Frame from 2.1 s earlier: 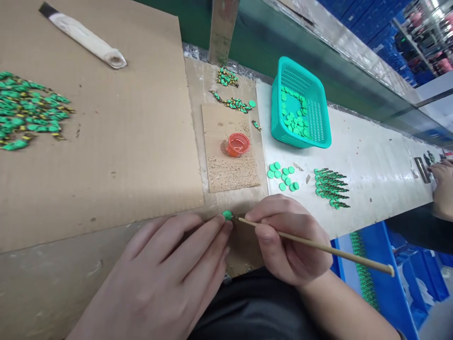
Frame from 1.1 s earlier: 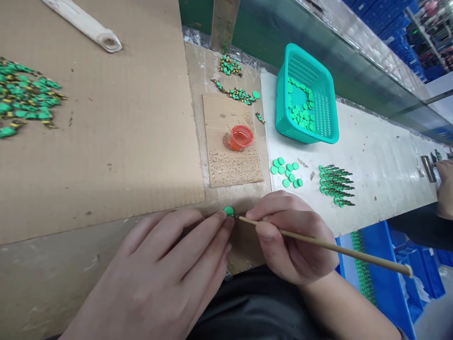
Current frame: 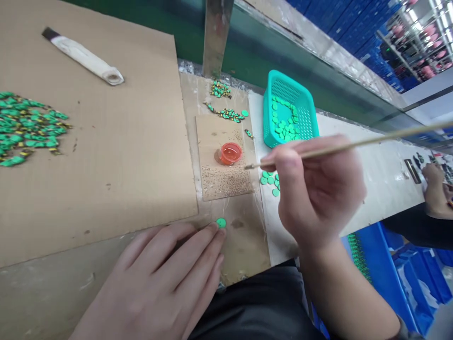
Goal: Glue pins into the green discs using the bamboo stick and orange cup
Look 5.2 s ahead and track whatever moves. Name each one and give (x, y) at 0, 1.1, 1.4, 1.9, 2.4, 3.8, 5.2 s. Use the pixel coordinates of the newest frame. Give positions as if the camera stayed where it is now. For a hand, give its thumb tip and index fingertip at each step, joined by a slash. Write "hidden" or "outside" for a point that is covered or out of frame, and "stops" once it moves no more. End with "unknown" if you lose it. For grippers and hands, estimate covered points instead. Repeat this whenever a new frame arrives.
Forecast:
bamboo glue stick: (350, 145) (274, 111) (317, 129) (298, 234) (288, 229) (281, 252) (310, 276)
left hand: (211, 272)/(229, 246) (213, 266)/(230, 243) (215, 264)/(233, 240) (213, 263)/(229, 245) (216, 263)/(229, 245) (220, 258)/(233, 245) outside
right hand: (277, 157)/(270, 161) (243, 127)/(247, 140) (262, 148)/(260, 162) (244, 232)/(244, 248) (235, 230)/(241, 245) (258, 246)/(248, 252) (294, 262)/(272, 271)

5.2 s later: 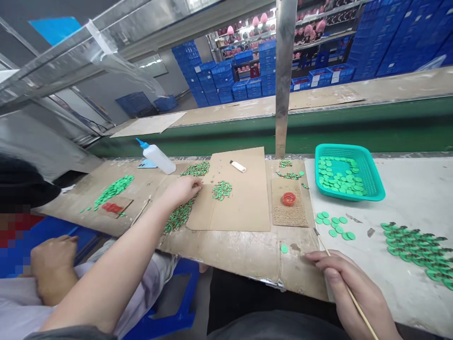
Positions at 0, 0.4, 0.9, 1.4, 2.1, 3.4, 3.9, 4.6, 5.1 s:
bamboo glue stick: (347, 286) (334, 263) (343, 266) (351, 255) (340, 236) (343, 235) (343, 240) (324, 226) (322, 220)
green and gold pin: hidden (269, 241) (303, 264) (285, 242) (289, 240) (292, 242) stops
left hand: (207, 183)/(203, 177) (253, 242)/(265, 248) (302, 264)/(305, 261) (287, 242)/(279, 240) (285, 239)/(288, 241) (290, 241)/(291, 244) (292, 244)/(292, 247) (293, 243)/(293, 241) (292, 243)/(292, 242)
right hand: (328, 266)/(315, 272) (299, 250)/(295, 252) (298, 278)/(315, 266) (344, 256)/(327, 232) (326, 243)/(325, 244) (327, 245)/(327, 251) (326, 249)/(327, 257) (297, 237)/(303, 249) (294, 236)/(297, 242)

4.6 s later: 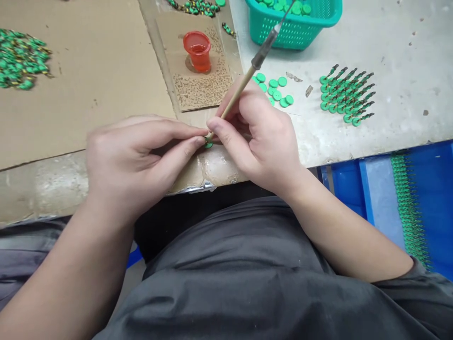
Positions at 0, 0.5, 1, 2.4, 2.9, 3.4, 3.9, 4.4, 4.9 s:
bamboo glue stick: (248, 76) (245, 72) (245, 71) (239, 82) (217, 121) (242, 99) (207, 145) (295, 113) (284, 129)
green disc: (209, 144) (209, 143) (208, 144) (206, 146) (204, 144) (203, 142) (197, 143) (187, 144) (200, 140)
green and gold pin: (208, 140) (208, 140) (208, 140) hidden hidden (203, 139) (192, 137) (176, 134) (190, 134)
left hand: (204, 135)/(207, 135) (203, 137)/(206, 136) (204, 137)/(207, 138) (200, 134)/(202, 141) (194, 137)/(199, 146) (196, 137)/(200, 143) (190, 139)/(199, 147) (181, 119)/(177, 132) (182, 114)/(195, 132)
right hand: (205, 120)/(218, 136) (201, 120)/(211, 133) (202, 115)/(217, 135) (185, 129)/(208, 145) (185, 134)/(189, 147) (185, 129)/(200, 148) (181, 144)/(187, 158) (255, 113)/(261, 146) (248, 133)/(250, 159)

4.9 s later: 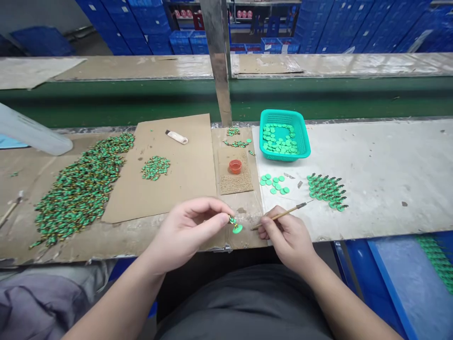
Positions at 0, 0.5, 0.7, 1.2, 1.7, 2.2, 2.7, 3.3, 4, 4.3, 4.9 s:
bamboo glue stick: (282, 214) (284, 208) (283, 207) (268, 200) (256, 207) (273, 204) (264, 215) (331, 232) (417, 250) (431, 246) (438, 240)
green disc: (238, 229) (244, 219) (245, 218) (245, 219) (245, 220) (245, 220) (245, 220) (244, 220) hidden hidden hidden
green and gold pin: (232, 221) (242, 215) (244, 217) (244, 217) (244, 218) (244, 218) (243, 218) (242, 217) hidden hidden hidden
green disc: (282, 178) (282, 178) (282, 178) (282, 178) (282, 178) (282, 178) (282, 178) (282, 178) hidden hidden (267, 173)
left hand: (231, 213)/(234, 219) (238, 220)/(248, 212) (242, 220)/(245, 216) (243, 218)/(242, 220) (242, 217)/(239, 220) (242, 218)/(241, 220) (241, 218)/(240, 221) (238, 221)/(243, 215) (329, 193)/(322, 197) (314, 177)/(307, 176) (273, 179)/(266, 177)
right hand: (260, 216)/(261, 231) (261, 212)/(266, 225) (259, 211)/(265, 222) (246, 212)/(248, 223) (241, 217)/(244, 224) (247, 216)/(253, 228) (241, 222)/(243, 230) (297, 227)/(294, 239) (393, 238)/(376, 248) (408, 233)/(390, 236) (417, 240)/(423, 211)

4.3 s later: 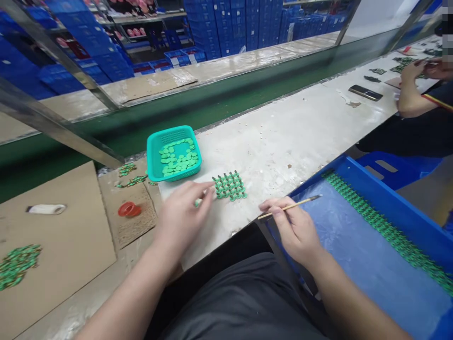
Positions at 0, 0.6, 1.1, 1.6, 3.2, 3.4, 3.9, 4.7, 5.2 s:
bamboo glue stick: (287, 208) (269, 211) (162, 222) (107, 202) (105, 194) (92, 198) (111, 256) (120, 257) (111, 260)
green disc: hidden (172, 204) (137, 266) (132, 265) hidden (151, 263) (156, 259) (157, 258) (159, 257)
left hand: (205, 190)/(208, 188) (181, 206)/(176, 206) (126, 274)/(137, 262) (116, 283)/(122, 275) unknown
right hand: (273, 206)/(265, 214) (261, 217)/(255, 193) (155, 218)/(155, 228) (91, 209)/(116, 215) (93, 213)/(109, 223) (86, 216)/(95, 226) (108, 268)/(105, 274) (113, 271)/(114, 280) (114, 273)/(97, 276)

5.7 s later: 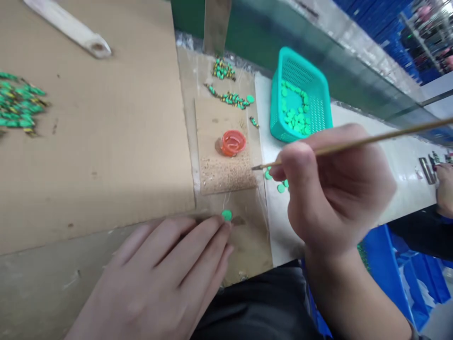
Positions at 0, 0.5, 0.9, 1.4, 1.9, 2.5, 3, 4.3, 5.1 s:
bamboo glue stick: (354, 144) (287, 97) (328, 98) (323, 180) (334, 215) (318, 217) (322, 220) (356, 213) (276, 264)
green disc: (226, 215) (224, 215) (225, 216) (226, 215) (227, 216) (227, 215) (227, 214) (227, 215) (232, 239)
left hand: (215, 259)/(227, 245) (211, 247)/(227, 242) (211, 252)/(226, 244) (216, 262)/(230, 244) (216, 266)/(231, 245) (216, 266)/(232, 245) (213, 268)/(234, 243) (217, 256)/(235, 233) (223, 255)/(234, 253)
right hand: (291, 134)/(287, 157) (240, 109)/(257, 143) (258, 115)/(261, 144) (258, 179)/(257, 192) (260, 213)/(257, 234) (247, 216)/(249, 238) (249, 219)/(246, 243) (289, 208)/(269, 208) (255, 250)/(234, 246)

